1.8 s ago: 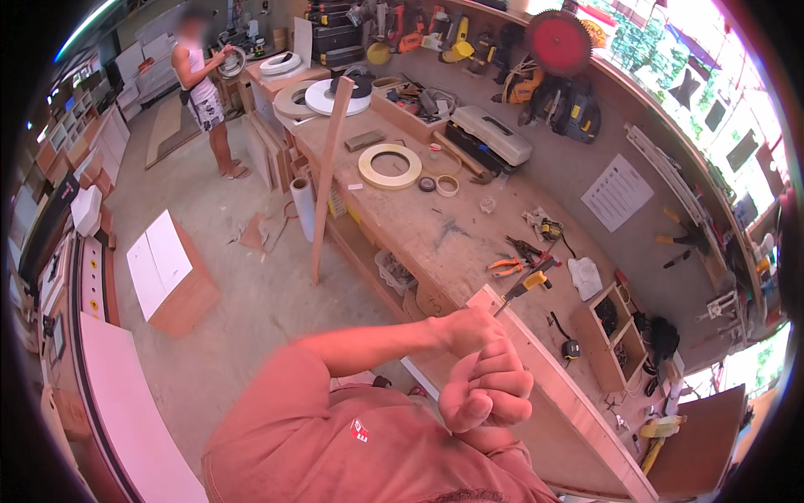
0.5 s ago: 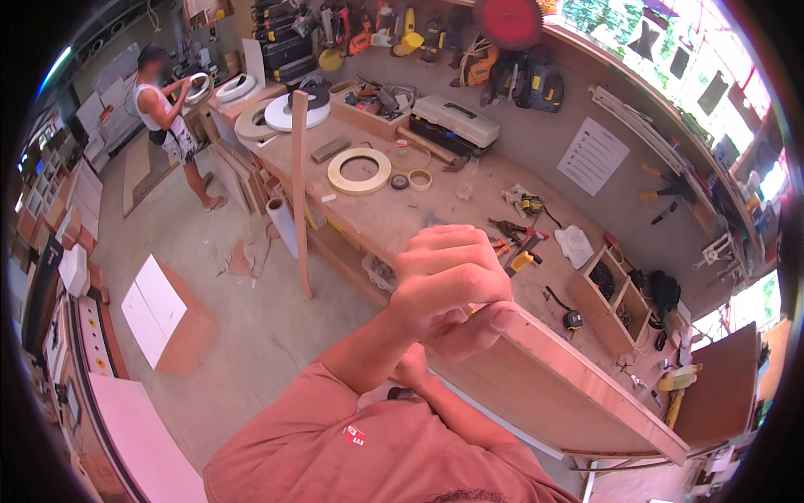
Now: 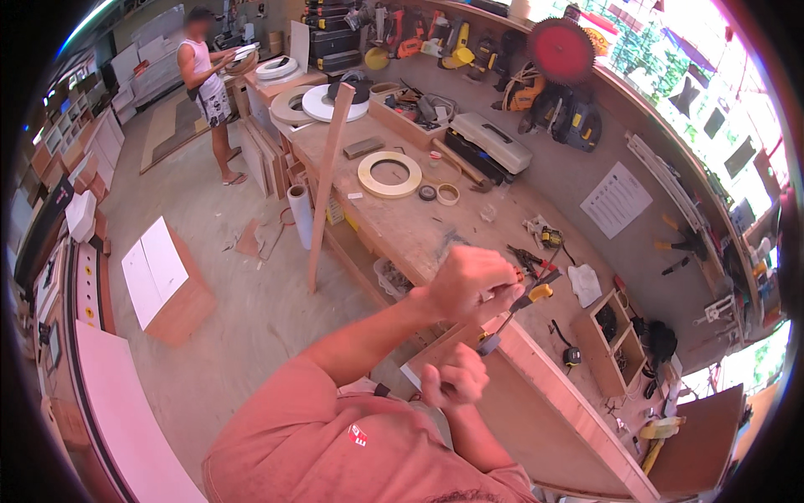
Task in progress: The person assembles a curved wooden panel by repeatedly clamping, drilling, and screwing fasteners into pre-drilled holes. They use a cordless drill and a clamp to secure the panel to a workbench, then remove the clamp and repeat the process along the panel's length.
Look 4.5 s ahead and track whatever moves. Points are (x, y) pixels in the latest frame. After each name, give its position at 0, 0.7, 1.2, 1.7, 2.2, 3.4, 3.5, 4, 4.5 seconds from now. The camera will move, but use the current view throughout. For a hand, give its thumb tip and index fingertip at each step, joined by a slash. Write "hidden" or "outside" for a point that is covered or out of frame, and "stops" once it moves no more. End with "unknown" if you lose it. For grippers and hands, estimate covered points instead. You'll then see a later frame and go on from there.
left hand: (516, 288)/(501, 288) (490, 300)/(484, 299) (477, 257)/(468, 263) (478, 278)/(468, 284) (468, 356)/(461, 351) (479, 248)/(474, 249) (468, 272)/(464, 269) (438, 321)/(436, 312) (329, 430)/(325, 426)
right hand: (419, 364)/(435, 372) (450, 305)/(460, 323) (400, 341)/(412, 350) (390, 351)/(399, 350) (460, 385)/(471, 389) (424, 374)/(430, 372) (430, 416)/(433, 416) outside outside

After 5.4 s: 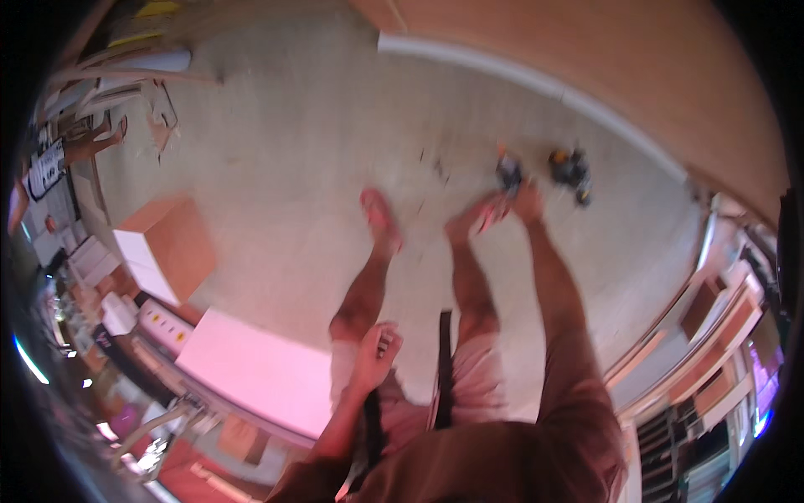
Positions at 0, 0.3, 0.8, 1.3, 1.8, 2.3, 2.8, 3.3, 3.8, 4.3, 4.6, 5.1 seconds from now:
cordless drill with orange countersink bit: (509, 171) (453, 261) (351, 254) outside hidden hidden hidden hidden hidden (130, 61) hidden hidden
left hand: (400, 335)/(394, 322) (443, 327)/(421, 284) (320, 343)/(288, 249) unknown
right hand: (499, 195)/(524, 172) (434, 280)/(454, 274) (236, 330)/(259, 234) unknown

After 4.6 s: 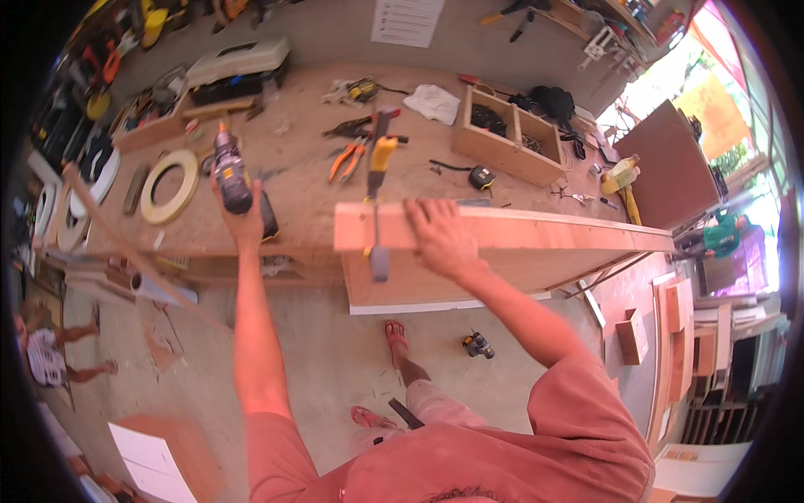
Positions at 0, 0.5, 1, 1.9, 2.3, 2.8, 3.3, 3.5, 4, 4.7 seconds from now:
cordless drill with black screwdriver bit: (477, 345) (477, 345) (477, 345) (477, 345) (483, 342) (458, 390) (408, 432) (393, 435) (377, 383) (344, 336)
small black screw: hidden hidden hidden hidden hidden hidden (415, 377) (399, 372) (388, 295) (377, 221)
left hand: (250, 188)/(218, 177) (234, 204)/(226, 194) (234, 198)/(229, 191) outside (486, 489)/(484, 486) (454, 411)/(444, 390) (426, 434)/(397, 418) (417, 435)/(383, 422) (403, 386)/(372, 365) (385, 326)/(349, 307)
right hand: (416, 245)/(407, 202) (472, 150)/(471, 147) (498, 130)/(498, 124) (497, 369)/(505, 357) (481, 342)/(497, 325) (461, 388)/(468, 370) (415, 368)/(408, 374) (401, 364)/(391, 370) (387, 291)/(374, 293) (390, 234)/(368, 238)

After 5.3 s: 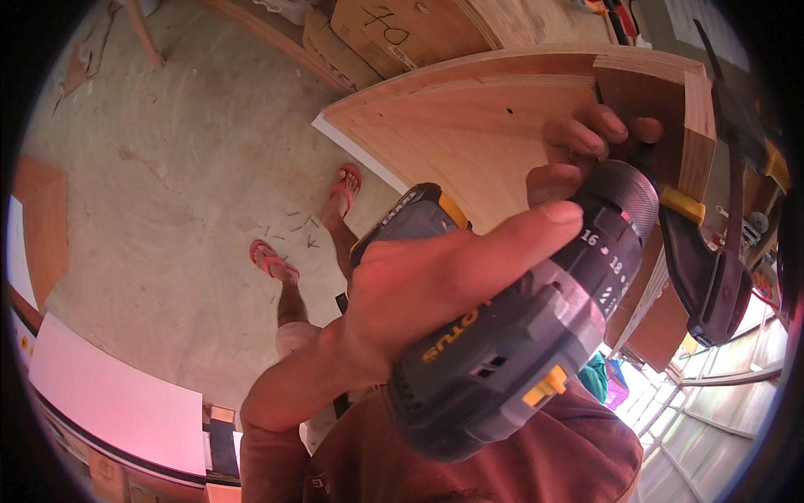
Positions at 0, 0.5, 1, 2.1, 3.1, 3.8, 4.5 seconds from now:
cordless drill with black screwdriver bit: (521, 321) (527, 294) (543, 323) (500, 244) hidden outside hidden
gray and yellow bar clamp: (736, 163) (736, 163) (736, 163) (736, 163) (736, 163) (736, 163) (737, 137)
small black screw: (646, 136) (651, 123) (661, 143) hidden hidden hidden hidden
left hand: (542, 312)/(548, 227) (550, 318)/(554, 183) (535, 318)/(569, 222) (511, 275)/(510, 151) unknown
right hand: (665, 187)/(647, 121) (666, 222)/(667, 160) (609, 208)/(651, 172) (604, 220)/(666, 178) (580, 296)/(628, 264) (609, 310)/(594, 308) (587, 300)/(583, 287)

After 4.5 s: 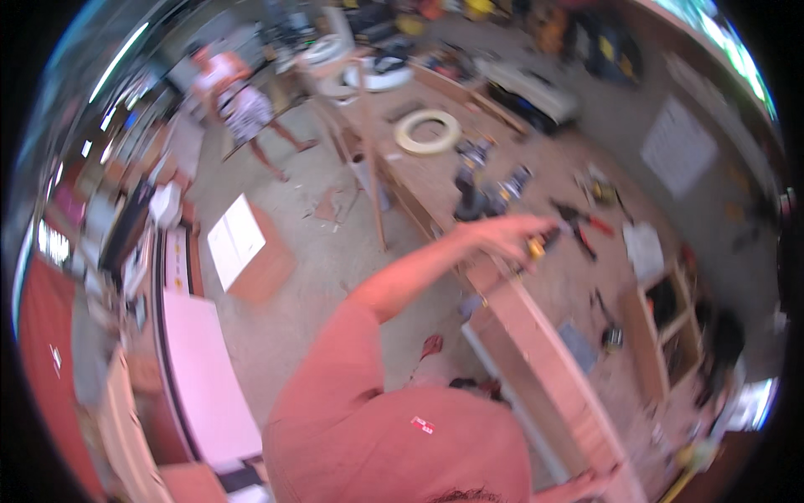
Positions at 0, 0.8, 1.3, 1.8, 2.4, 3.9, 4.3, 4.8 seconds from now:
gray and yellow bar clamp: (530, 249) (535, 252) (544, 280) (560, 295) (611, 343) (600, 327) stops
left hand: (524, 274)/(556, 228) (527, 278)/(559, 237) (554, 288)/(566, 265) (566, 297)/(569, 267) (629, 342)/(633, 297) (614, 297)/(608, 286) (619, 310)/(615, 283) (603, 283)/(606, 287)
right hand: (616, 461)/(621, 454) (622, 435)/(631, 435) (624, 454)/(619, 458) (623, 451)/(621, 456) (625, 447)/(622, 454) (624, 448)/(620, 456) stops

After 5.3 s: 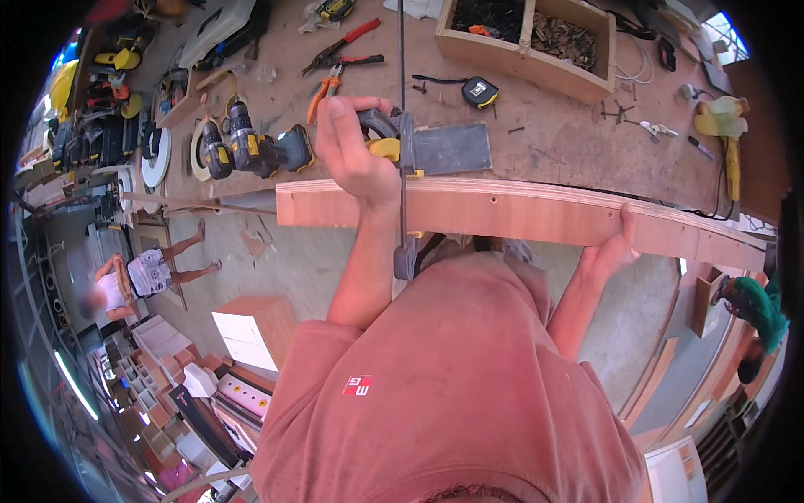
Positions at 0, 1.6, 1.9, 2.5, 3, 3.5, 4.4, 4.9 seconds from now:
gray and yellow bar clamp: (397, 145) (392, 141) (383, 118) (396, 115) (394, 153) stops
left hand: (322, 107)/(369, 106) (368, 83)/(394, 100) (363, 96)/(392, 97) (345, 83)/(373, 65) (344, 123)/(360, 109) (339, 131)/(355, 126) (293, 267)/(296, 266) (298, 155)/(276, 149)
right hand: (625, 203)/(633, 211) (636, 204)/(633, 202) (584, 223)/(587, 222) (312, 26)/(310, 118) (340, 95)/(338, 86) (506, 103)/(510, 96) (528, 136)/(527, 124) (518, 106)/(523, 106)

